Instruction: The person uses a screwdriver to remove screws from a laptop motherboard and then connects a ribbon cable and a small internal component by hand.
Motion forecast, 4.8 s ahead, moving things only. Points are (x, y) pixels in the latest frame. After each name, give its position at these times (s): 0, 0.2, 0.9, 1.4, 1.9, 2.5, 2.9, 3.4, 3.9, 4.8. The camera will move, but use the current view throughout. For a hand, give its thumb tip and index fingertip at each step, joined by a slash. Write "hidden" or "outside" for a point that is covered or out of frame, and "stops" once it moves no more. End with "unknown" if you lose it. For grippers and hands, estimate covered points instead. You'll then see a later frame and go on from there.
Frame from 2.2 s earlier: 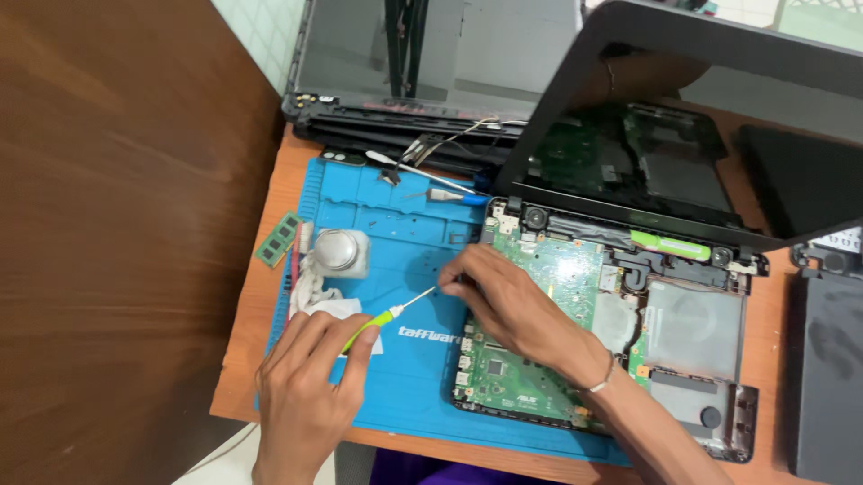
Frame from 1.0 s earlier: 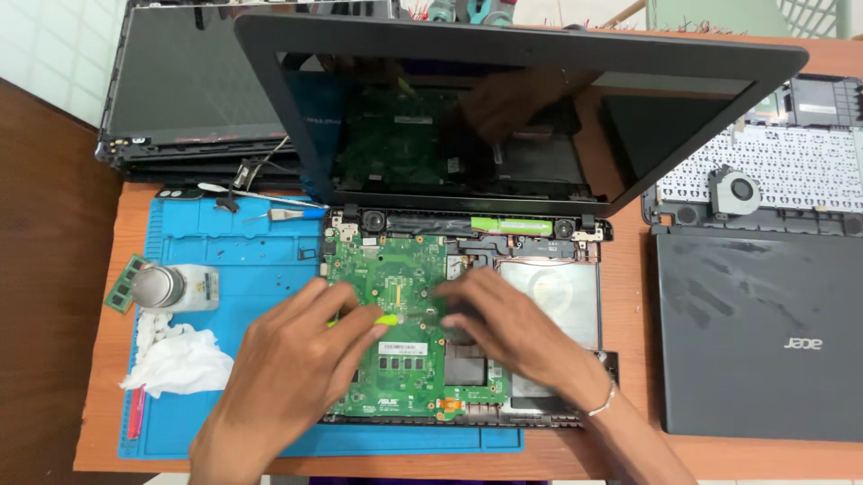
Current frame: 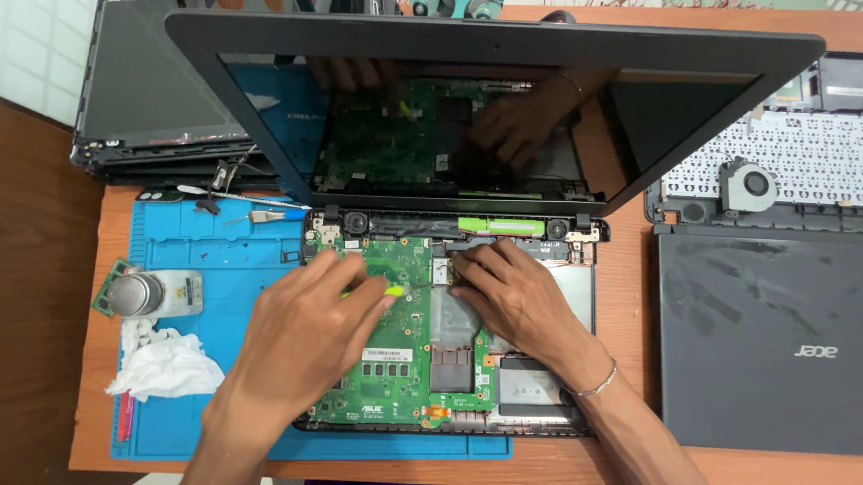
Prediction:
lime green screwdriver: (392, 291) (408, 285) (404, 276) (410, 275) hidden hidden hidden hidden hidden hidden
left hand: (390, 308)/(375, 299) (409, 301)/(392, 295) (395, 298)/(406, 286) (399, 300)/(410, 288) (419, 289)/(395, 281) (415, 292)/(414, 279) (428, 290)/(434, 269) (412, 286)/(414, 273) (432, 292)/(435, 273) (436, 297)/(436, 285)
right hand: (457, 291)/(456, 264) (458, 291)/(456, 267) (454, 290)/(455, 265) (456, 288)/(452, 264) (461, 294)/(455, 268) (471, 295)/(461, 270) stops

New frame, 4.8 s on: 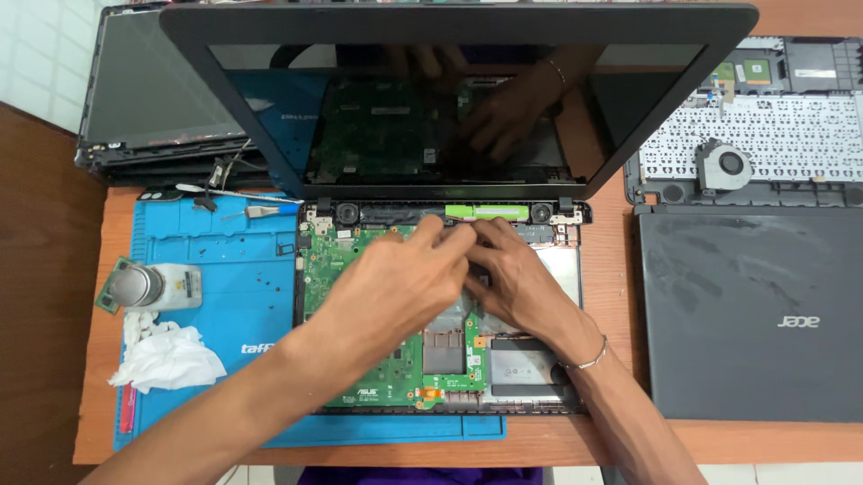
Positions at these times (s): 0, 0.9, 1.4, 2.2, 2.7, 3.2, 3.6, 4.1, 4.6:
lime green screwdriver: hidden (273, 305) (238, 327) (226, 331) (228, 331) (237, 331) (236, 331) (240, 330) (245, 337)
left hand: (428, 281)/(427, 269) (261, 317)/(254, 307) (231, 340)/(222, 331) (223, 345)/(214, 342) (227, 344)/(219, 339) (235, 344)/(227, 339) (235, 343)/(228, 337) (238, 342)/(230, 337) (233, 350)/(232, 342)
right hand: (466, 284)/(457, 256) (453, 283)/(441, 253) (455, 281)/(442, 257) (346, 301)/(352, 289) (287, 294)/(282, 276) (281, 293)/(282, 285) (292, 293)/(294, 284) (287, 292)/(287, 283) (291, 299)/(295, 290)

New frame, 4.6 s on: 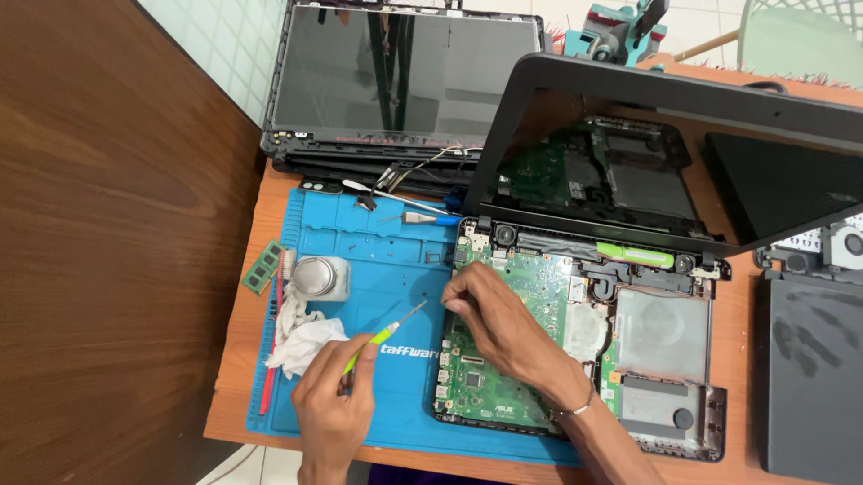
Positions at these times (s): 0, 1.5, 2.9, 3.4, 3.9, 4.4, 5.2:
lime green screwdriver: (382, 335) (448, 243) hidden hidden hidden hidden hidden
left hand: (370, 346)/(368, 338) (443, 254)/(428, 254) (470, 236)/(453, 229) (455, 247)/(455, 234) (473, 243)/(472, 232) (457, 246)/(454, 238) (451, 244)/(457, 228)
right hand: (448, 308)/(452, 300) (518, 296)/(511, 263) (525, 297)/(518, 261) stops

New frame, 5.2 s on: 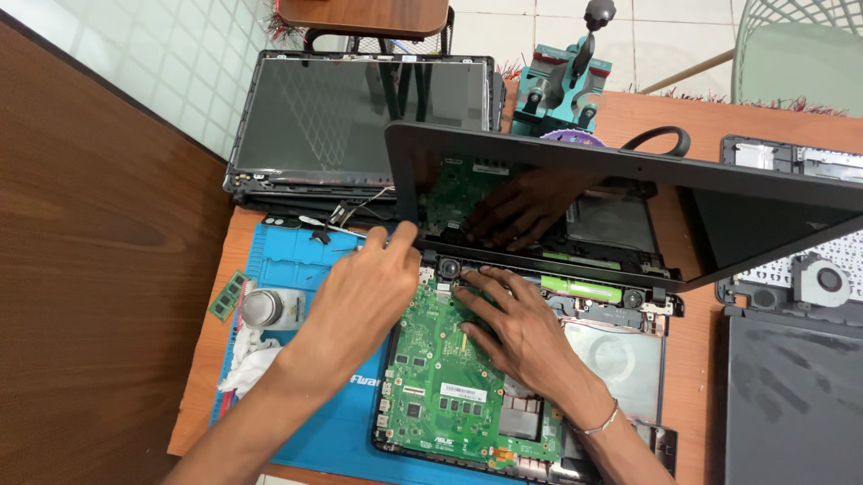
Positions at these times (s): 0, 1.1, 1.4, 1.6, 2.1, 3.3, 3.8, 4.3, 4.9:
lime green screwdriver: hidden (316, 361) (317, 366) (315, 365) (321, 369) (352, 369) (378, 357) (380, 289) (385, 269)
left hand: (384, 279)/(390, 264) (303, 369)/(298, 365) (305, 375)/(300, 373) (303, 372)/(299, 368) (301, 376)/(299, 374) (332, 371)/(329, 373) (368, 367)/(364, 353) (375, 300)/(359, 298) (385, 286)/(390, 280)
right hand: (466, 329)/(460, 293) (411, 352)/(401, 322) (395, 353)/(384, 323) (394, 353)/(382, 324) (383, 361)/(377, 337) (412, 360)/(412, 348) (438, 350)/(438, 334) (452, 337)/(448, 303) (456, 336)/(449, 300)

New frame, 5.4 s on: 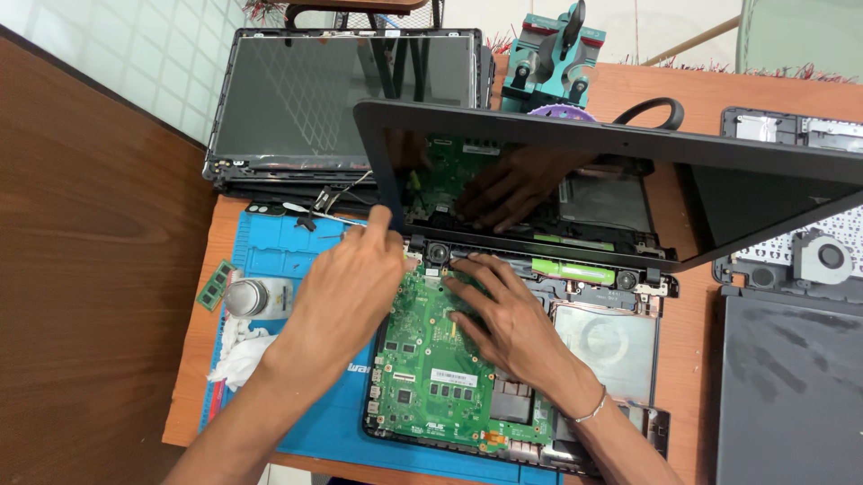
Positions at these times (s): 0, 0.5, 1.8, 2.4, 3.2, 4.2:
lime green screwdriver: (372, 266) (365, 279) (296, 331) (305, 334) (340, 331) (386, 328)
left hand: (401, 265)/(379, 259) (358, 290)/(343, 287) (290, 343)/(282, 341) (292, 345)/(283, 344) (327, 340)/(317, 341) (369, 335)/(361, 332)
right hand: (455, 319)/(447, 285) (446, 316)/(437, 282) (361, 336)/(358, 326) (369, 335)/(363, 308) (403, 330)/(399, 318) (447, 331)/(440, 313)

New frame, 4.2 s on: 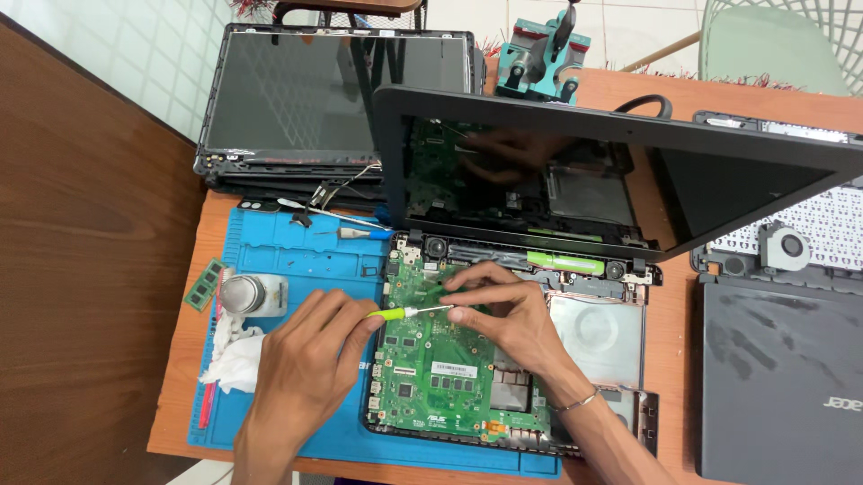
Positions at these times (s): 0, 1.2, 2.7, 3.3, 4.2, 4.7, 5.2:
lime green screwdriver: (394, 314) (400, 254) hidden hidden hidden hidden hidden
left hand: (377, 321)/(369, 318) (399, 263)/(377, 266) (377, 262)/(374, 253) (401, 266)/(406, 250) (392, 258)/(387, 254) (386, 255)/(387, 242) (402, 260)/(405, 252)
right hand: (450, 319)/(444, 301) (474, 307)/(479, 261) stops

